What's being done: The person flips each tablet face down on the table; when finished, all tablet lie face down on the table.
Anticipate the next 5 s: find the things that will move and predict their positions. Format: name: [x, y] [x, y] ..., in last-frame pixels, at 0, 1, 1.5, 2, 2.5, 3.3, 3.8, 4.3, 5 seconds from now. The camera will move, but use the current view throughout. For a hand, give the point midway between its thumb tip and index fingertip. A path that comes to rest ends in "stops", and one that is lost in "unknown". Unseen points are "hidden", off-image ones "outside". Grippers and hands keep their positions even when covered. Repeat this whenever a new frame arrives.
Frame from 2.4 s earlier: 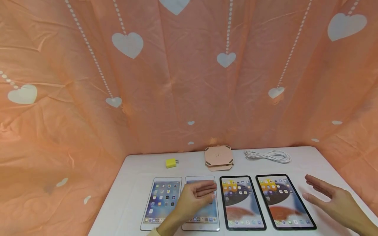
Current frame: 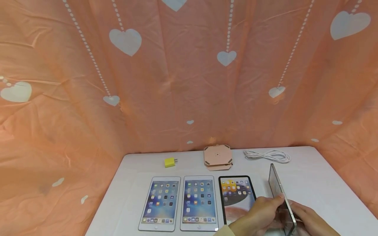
black-bezel tablet with silver back: [239, 201] [239, 201] [239, 201] [239, 201] [239, 201] [239, 201] [243, 200] [246, 200] [231, 198]
left hand: [286, 201] [268, 205] unknown
right hand: [278, 203] [286, 203] [287, 199] [288, 200] [275, 194] [256, 204] [261, 198] [251, 195] [232, 204]

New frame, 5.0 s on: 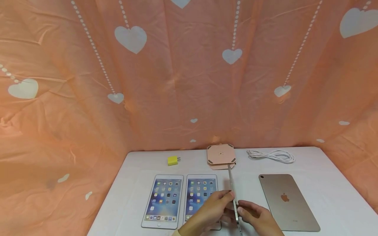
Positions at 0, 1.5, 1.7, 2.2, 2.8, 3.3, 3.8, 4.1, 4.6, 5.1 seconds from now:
black-bezel tablet with silver back: [234, 197] [240, 200] [241, 200] [242, 200] stops
left hand: [234, 194] [222, 197] [224, 199] [227, 202] [228, 203] [229, 204] [214, 201] [189, 196] [185, 198] [189, 199]
right hand: [235, 204] [248, 207] [247, 206] [248, 205] [251, 205] [252, 204] [243, 198] [229, 201] [217, 203] [213, 205]

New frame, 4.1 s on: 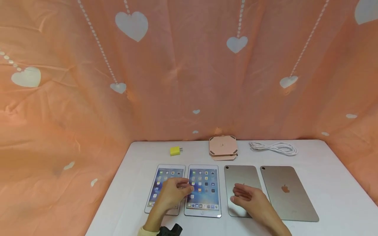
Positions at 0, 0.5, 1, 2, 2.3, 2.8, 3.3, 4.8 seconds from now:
white tablet with gold back: [203, 190] [203, 190] [203, 190] [213, 187] [206, 184] [202, 183] [203, 186] [204, 186]
left hand: [190, 186] [186, 188] [190, 189] [208, 186] [205, 184] [189, 180] [190, 187] [191, 189]
right hand: [230, 192] [218, 193] [214, 195] [213, 188] [205, 189] [204, 193] [207, 196] [210, 194]

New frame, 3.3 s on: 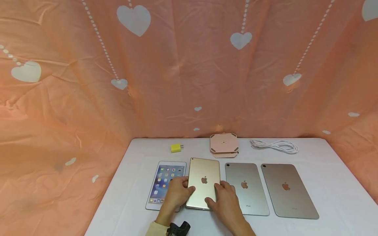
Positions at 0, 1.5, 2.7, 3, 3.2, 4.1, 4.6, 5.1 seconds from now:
left hand: [191, 184] [192, 186] [144, 186] [148, 185] [150, 185] [167, 181] [158, 179] [154, 180]
right hand: [208, 193] [210, 191] [179, 188] [179, 187] [182, 186] [168, 182] [166, 187] [170, 192]

